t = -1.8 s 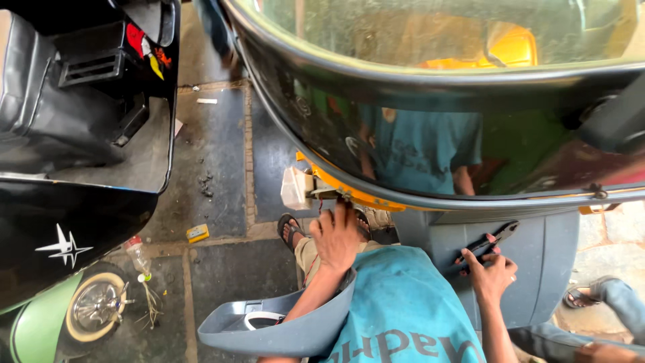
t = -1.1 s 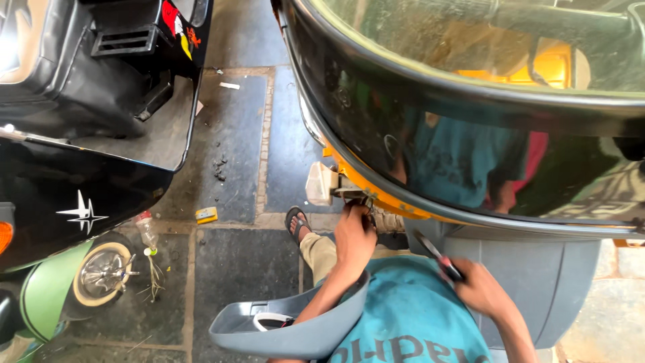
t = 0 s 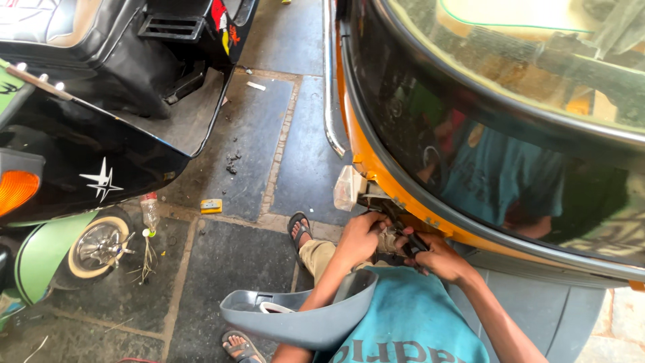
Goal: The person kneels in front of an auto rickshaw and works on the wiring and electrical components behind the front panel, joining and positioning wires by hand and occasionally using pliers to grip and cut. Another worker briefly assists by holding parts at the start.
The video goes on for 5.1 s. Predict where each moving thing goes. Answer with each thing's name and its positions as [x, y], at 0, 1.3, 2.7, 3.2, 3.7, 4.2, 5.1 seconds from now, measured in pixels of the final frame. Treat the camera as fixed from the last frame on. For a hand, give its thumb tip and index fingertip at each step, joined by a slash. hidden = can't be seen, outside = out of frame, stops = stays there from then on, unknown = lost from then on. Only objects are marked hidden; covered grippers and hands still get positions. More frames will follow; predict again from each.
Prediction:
black and red pliers: [409, 238] [414, 239] [414, 238] [419, 243] [437, 260] [430, 265] [423, 266]
grey plastic headlight housing: [300, 318] [302, 300] [303, 292] [304, 302] [293, 343] [297, 349] [292, 338]
thin red and black wires: [385, 217] [387, 215] [388, 208] [389, 213] [369, 217] stops
left hand: [380, 224]/[386, 219] [397, 223]/[378, 223] [393, 219]/[394, 216] [399, 222]/[382, 213] [362, 233]/[357, 214] [366, 235]/[365, 228] [361, 227]/[356, 222]
right hand: [415, 258]/[400, 244] [421, 258]/[404, 248] [417, 257]/[398, 232] [425, 260]/[402, 234] [452, 288]/[429, 267] [445, 295]/[420, 271] [434, 295]/[412, 269]

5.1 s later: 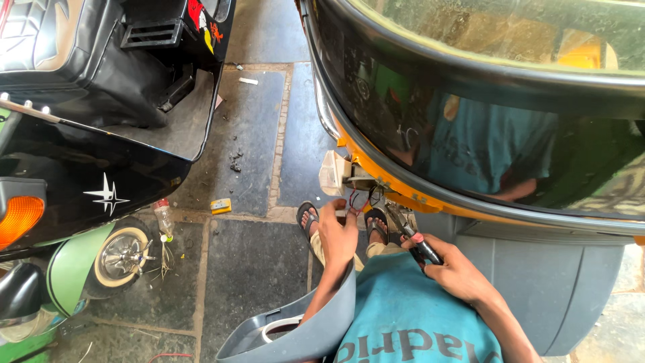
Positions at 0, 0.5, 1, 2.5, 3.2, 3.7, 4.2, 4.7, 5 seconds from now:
black and red pliers: [416, 242] [416, 239] [403, 237] [401, 233] [401, 225] [402, 227] [405, 231] [397, 226] [396, 227]
grey plastic headlight housing: [292, 326] [293, 329] [294, 333] [294, 326] [295, 306] [291, 307] [290, 306] [286, 301] [284, 302]
left hand: [351, 210]/[346, 205] [349, 210]/[344, 208] [352, 218]/[352, 213] [384, 229]/[372, 228] [383, 215]/[367, 224] [385, 216]/[373, 219] [385, 226]/[374, 227] [382, 218]/[360, 228] [379, 216]/[360, 224]
right hand: [430, 270]/[406, 247] [430, 266]/[406, 243] [422, 266]/[397, 246] [427, 259]/[402, 244] [421, 262]/[400, 244] [424, 263]/[399, 245] [436, 252]/[413, 249] [416, 263]/[394, 243] [407, 265]/[390, 243]

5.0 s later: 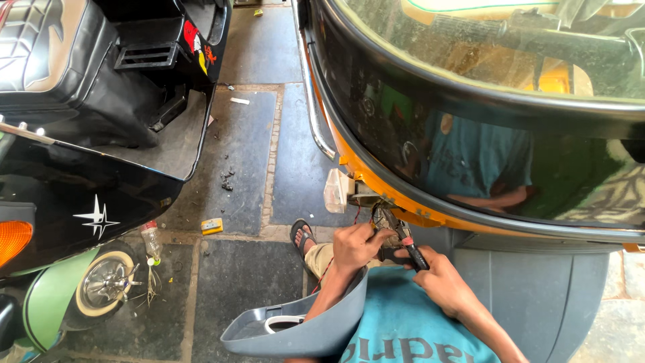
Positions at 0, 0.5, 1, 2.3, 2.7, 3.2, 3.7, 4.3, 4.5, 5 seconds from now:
black and red pliers: [408, 243] [426, 254] [433, 256] [548, 277] stops
grey plastic headlight housing: [298, 323] [302, 342] [302, 361] outside outside [306, 361] [304, 355] outside stops
thin red and black wires: [369, 216] [369, 224] [370, 228] [370, 228] [369, 227] [373, 227] [368, 222] [374, 228] [375, 228] [378, 232]
left hand: [390, 232]/[371, 240] [391, 243]/[368, 251] [365, 244]/[349, 224] [353, 240]/[354, 237] [362, 244]/[361, 241] [350, 236]/[356, 230] [365, 238]/[368, 231] [361, 245]/[363, 237] [365, 245]/[363, 236] [369, 248]/[346, 224]
right hand: [418, 280]/[399, 259] [427, 283]/[412, 259] [443, 291]/[424, 272] [526, 265]/[555, 271] [486, 263]/[493, 255] [380, 246]/[379, 236] [373, 226]/[374, 220] [387, 244]/[381, 235] [382, 252]/[377, 242] [384, 269]/[380, 253]

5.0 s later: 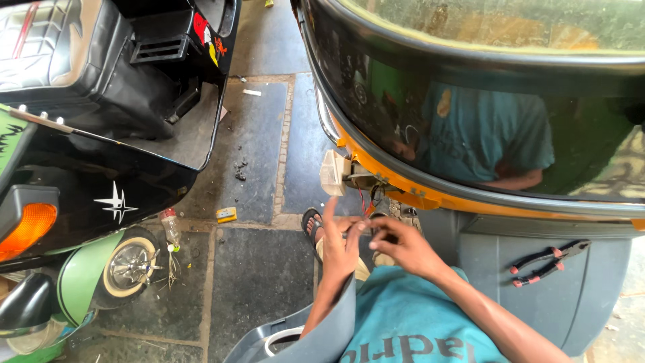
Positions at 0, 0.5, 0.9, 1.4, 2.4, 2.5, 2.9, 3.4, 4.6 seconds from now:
grey plastic headlight housing: [296, 336] [297, 336] [299, 337] [301, 335] [304, 335] [304, 335] [302, 335] [300, 334] [300, 320]
left hand: [360, 224]/[337, 201] [379, 237]/[379, 231] [380, 236]/[379, 229] [380, 234]/[379, 228] [382, 231]/[383, 225] [382, 233]/[383, 227] [376, 228]/[376, 226] [372, 225]/[372, 222] [374, 221]/[374, 219]
right hand: [375, 245]/[372, 230] [393, 234]/[387, 232] [395, 232]/[388, 228] [394, 229]/[387, 229] [392, 225]/[393, 233] [392, 225]/[396, 231] [394, 233]/[398, 222] [383, 235]/[385, 223] [387, 225]/[387, 226]

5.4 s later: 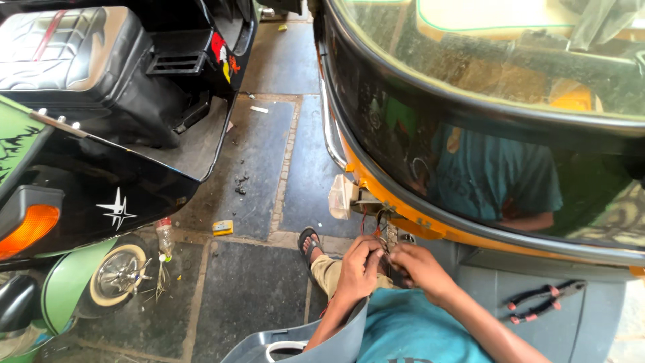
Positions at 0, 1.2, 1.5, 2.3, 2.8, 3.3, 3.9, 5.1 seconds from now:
grey plastic headlight housing: [299, 343] [299, 337] [298, 336] [295, 336] [300, 328] [302, 325] [298, 337] [296, 343]
left hand: [378, 251]/[378, 248] [378, 246]/[378, 243] [374, 243]/[373, 239] [371, 241]/[371, 236] [372, 235]/[374, 229] [376, 235]/[378, 228] [377, 243]/[378, 237] [374, 247]/[375, 242]
right hand: [393, 265]/[390, 252] [397, 254]/[395, 245] [391, 257]/[383, 248] [387, 238]/[385, 239] [387, 240]/[386, 232] [394, 243]/[392, 228] [397, 239]/[396, 233] [385, 250]/[381, 249]

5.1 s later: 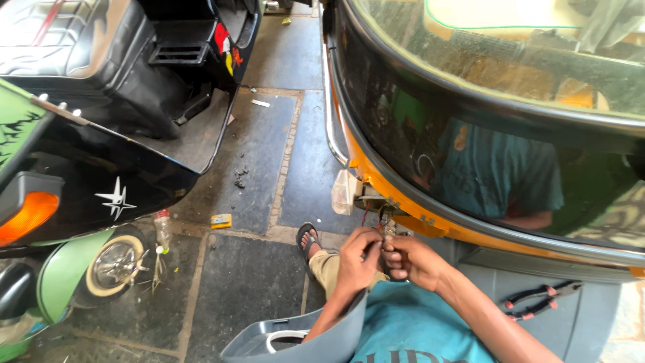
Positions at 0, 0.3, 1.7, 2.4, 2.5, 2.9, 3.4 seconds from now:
right hand: [388, 246]/[383, 245] [391, 248]/[394, 235] [396, 265]/[394, 246] [397, 261]/[394, 245] [394, 256]/[397, 251] [402, 245]/[401, 257] [397, 226]/[390, 219]

